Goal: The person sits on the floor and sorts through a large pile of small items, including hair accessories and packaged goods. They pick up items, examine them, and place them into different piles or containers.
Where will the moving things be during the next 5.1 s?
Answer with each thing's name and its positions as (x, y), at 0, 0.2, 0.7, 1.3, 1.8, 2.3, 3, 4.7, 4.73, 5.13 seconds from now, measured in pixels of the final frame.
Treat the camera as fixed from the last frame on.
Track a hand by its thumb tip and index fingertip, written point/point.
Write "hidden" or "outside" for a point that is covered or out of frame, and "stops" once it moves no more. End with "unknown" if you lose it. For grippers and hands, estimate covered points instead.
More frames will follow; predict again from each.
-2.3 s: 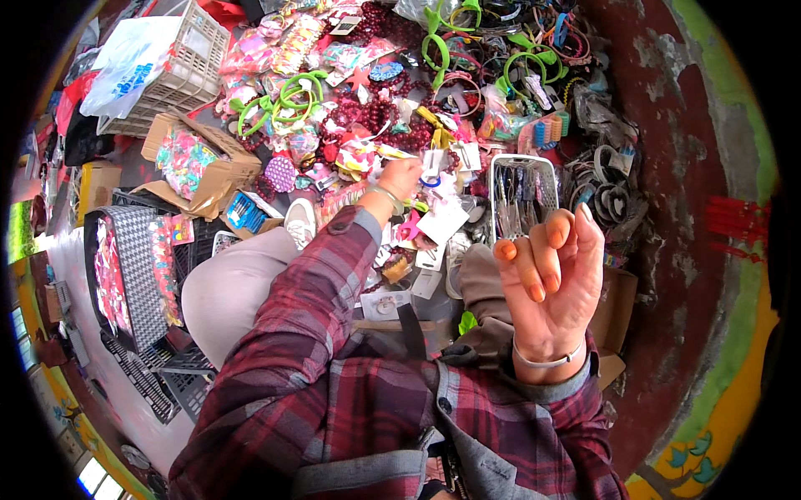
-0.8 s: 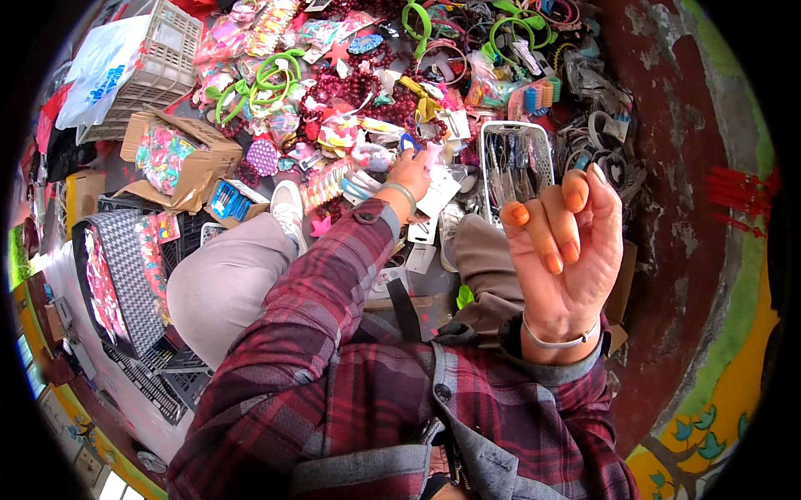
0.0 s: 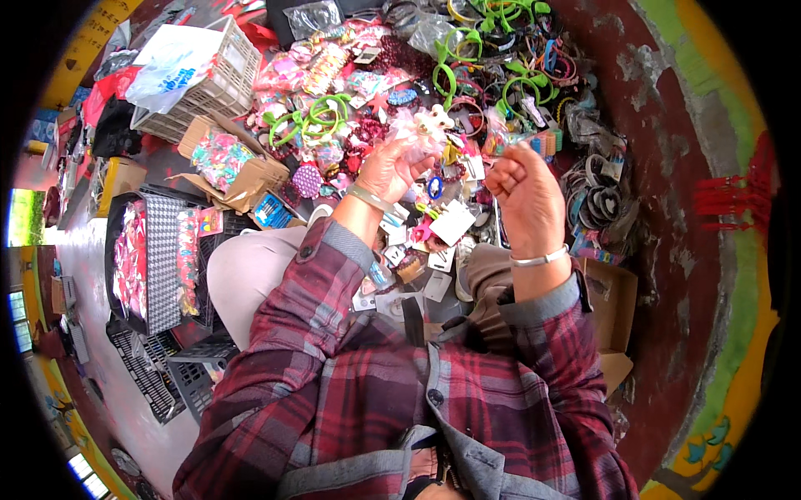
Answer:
pink tulle hair clip with small plush animal: (422, 130) (442, 143) (425, 160) (415, 178) (435, 195) (426, 202) (434, 208) (332, 184) (334, 185) (339, 194)
small clear plastic bag: hidden hidden hidden hidden hidden hidden hidden (355, 132) (358, 134) (380, 134)
left hand: (409, 139)/(422, 128) (426, 153)/(441, 132) (408, 155)/(419, 143) (408, 173)/(417, 141) (413, 150)/(431, 159) (412, 151)/(422, 172) (429, 165)/(429, 189) (342, 131)/(354, 136) (346, 131)/(358, 137) (358, 137)/(372, 140)
right hand: (523, 145)/(511, 149) (484, 144)/(475, 136) (459, 147)/(449, 143) (435, 158)/(430, 165) (623, 279)/(622, 278) (576, 294)/(583, 305) (590, 302)/(588, 305) (397, 130)/(392, 121) (392, 133)/(387, 126) (410, 118)/(402, 125)

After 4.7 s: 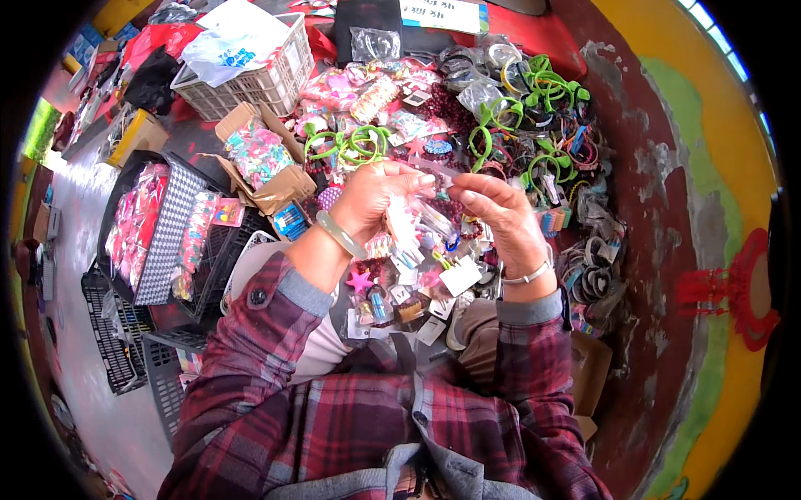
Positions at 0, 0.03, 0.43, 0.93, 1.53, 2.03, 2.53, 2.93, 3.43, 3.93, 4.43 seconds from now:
pink tulle hair clip with small plush animal: (400, 221) (402, 223) (402, 232) (402, 235) (403, 239) (398, 251) (400, 245) (399, 245) (403, 254) (403, 258) (409, 253)
small clear plastic bag: (434, 182) (436, 185) (452, 190) (449, 206) (450, 217) (445, 226) (441, 220) (442, 219) (448, 222) (435, 234) (440, 217)
left hand: (424, 178)/(429, 185) (428, 179)/(433, 187) (434, 187)/(441, 193) (431, 190)/(440, 193) (432, 204)/(438, 200) (422, 214)/(428, 208) (421, 201)/(429, 195) (425, 203)/(432, 199) (444, 216)/(446, 206) (432, 222)/(438, 215) (433, 214)/(434, 213)
right hand: (473, 194)/(466, 182) (467, 195)/(461, 186) (482, 185)/(471, 188) (477, 185)/(468, 193) (476, 197)/(471, 195) (475, 218)/(465, 212) (465, 216)/(462, 212) (461, 211)/(466, 212) (457, 217)/(468, 213) (442, 226)/(445, 215) (462, 203)/(462, 187)

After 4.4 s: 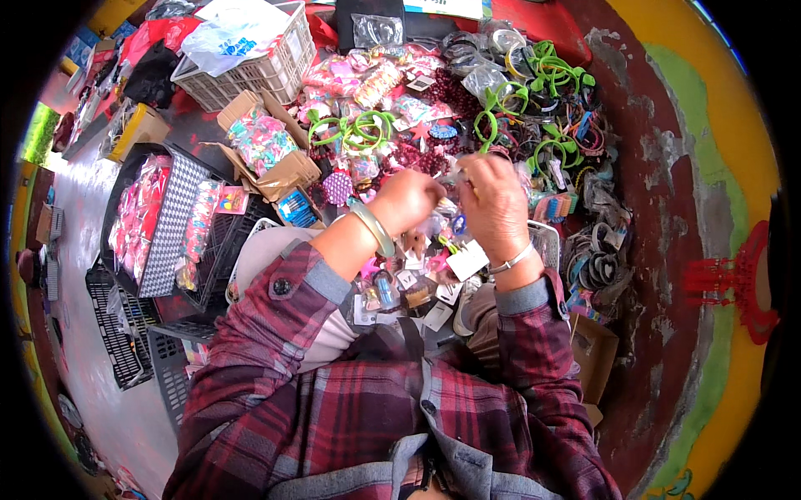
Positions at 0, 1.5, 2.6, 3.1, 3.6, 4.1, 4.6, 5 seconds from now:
pink tulle hair clip with small plush animal: (417, 235) (486, 182) (460, 207) (481, 191) (470, 206) (475, 177) (458, 196) (455, 204)
small clear plastic bag: (448, 197) (441, 186) (445, 209) (448, 207) (447, 215) (444, 202) (448, 212) (449, 213)
left hand: (440, 195)/(441, 195) (419, 180)/(420, 179) (448, 210)/(453, 211) (453, 183)/(467, 186) (455, 193)/(469, 195) (445, 165)/(464, 167) (455, 182)/(472, 185) (455, 177)/(471, 177)
right hand: (471, 183)/(470, 167) (499, 183)/(496, 165) (465, 209)/(454, 186) (479, 195)/(483, 169) (466, 203)/(469, 196) (490, 188)/(493, 160) (488, 200)/(479, 190) (469, 201)/(466, 189)

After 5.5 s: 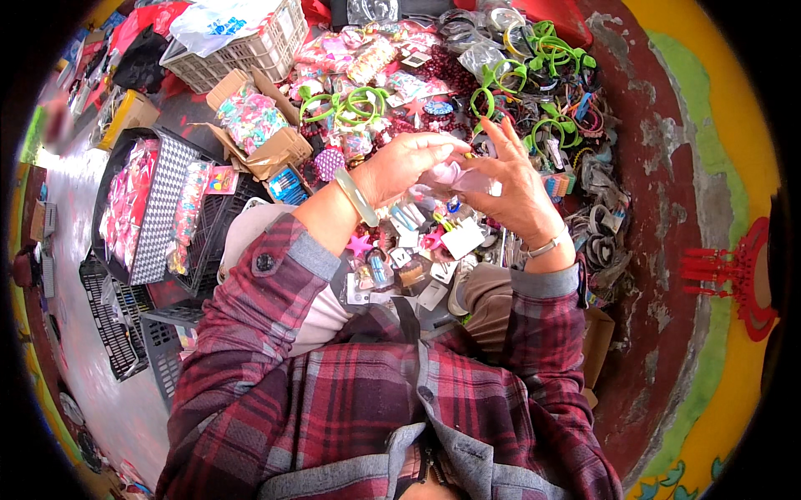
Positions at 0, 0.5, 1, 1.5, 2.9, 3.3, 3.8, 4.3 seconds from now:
pink tulle hair clip with small plush animal: (458, 179) (449, 188) (463, 164) (490, 135) (474, 125) (463, 125) (467, 132) (459, 137)
small clear plastic bag: (444, 187) (442, 194) (445, 180) (466, 119) (464, 105) (459, 106) (459, 109) (458, 120)
left hand: (449, 147)/(466, 148) (450, 148)/(468, 153) (444, 125)/(454, 134) (442, 139)/(461, 127) (444, 131)/(463, 124) (453, 140)/(462, 130) (462, 154)/(468, 143) (473, 184)/(481, 170)
right hand: (468, 195)/(462, 159) (456, 201)/(455, 180) (491, 162)/(486, 171) (512, 140)/(513, 144) (508, 145)/(499, 144) (491, 152)/(483, 143) (479, 154)/(471, 140) (469, 155)/(458, 144)

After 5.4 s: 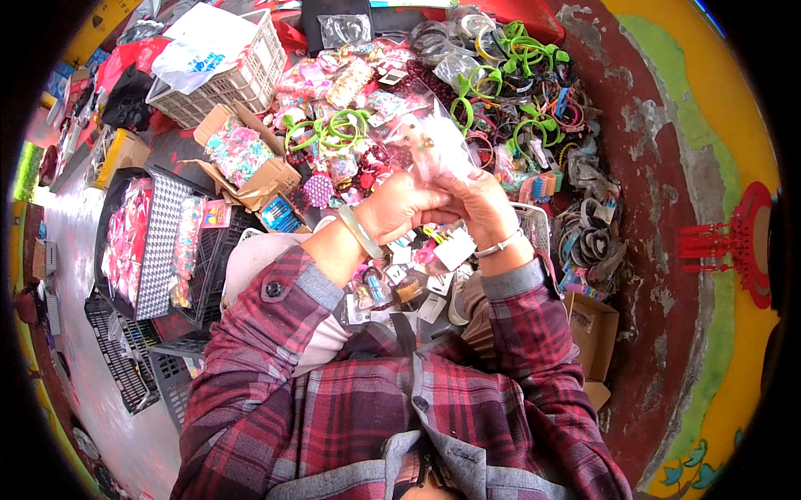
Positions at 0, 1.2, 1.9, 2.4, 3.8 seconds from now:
pink tulle hair clip with small plush animal: (432, 146) (460, 187) (453, 173) (447, 180) hidden
small clear plastic bag: (428, 136) (458, 180) (450, 168) (446, 177) (434, 192)
left hand: (447, 191)/(461, 177) (438, 170)/(452, 177) (425, 157)/(441, 153) (419, 150)/(435, 147) (432, 178)/(441, 181)
right hand: (438, 176)/(434, 163) (493, 148)/(484, 143) (477, 153)/(473, 149) (476, 154)/(473, 155) (444, 182)/(440, 168)

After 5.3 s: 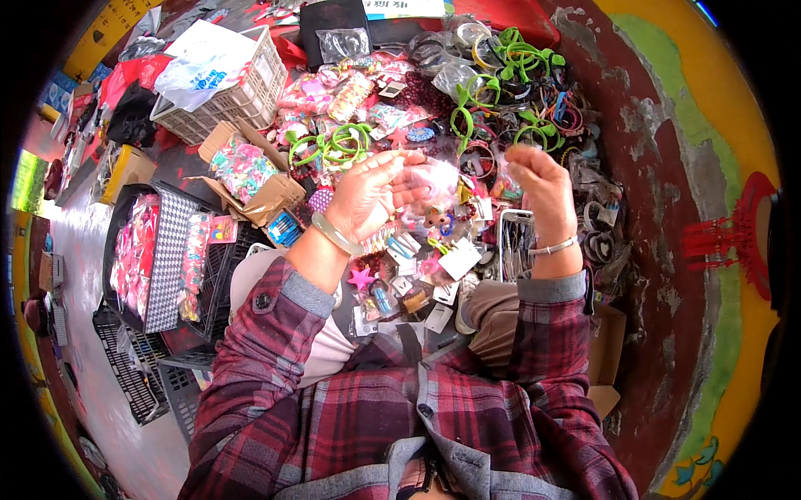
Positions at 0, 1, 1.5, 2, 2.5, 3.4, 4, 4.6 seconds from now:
pink tulle hair clip with small plush animal: (434, 185) (441, 197) (439, 206) (441, 202) (432, 191) (431, 209) (434, 214) (456, 247)
small clear plastic bag: (434, 182) (441, 195) (439, 203) (439, 201) (436, 188) (431, 207) (434, 209) (456, 241)
left hand: (396, 158)/(418, 158) (406, 166)/(425, 163) (409, 172)/(425, 159) (401, 163)/(415, 159) (419, 172)/(425, 161) (424, 176)/(428, 181) (416, 155)/(422, 178) (446, 228)/(453, 222)
right hand: (513, 165)/(509, 155) (472, 170)/(466, 164) (470, 176)/(464, 164) (478, 175)/(467, 173) (485, 160)/(476, 155) (455, 187)/(470, 190) (469, 176)/(473, 187) (453, 204)/(462, 210)

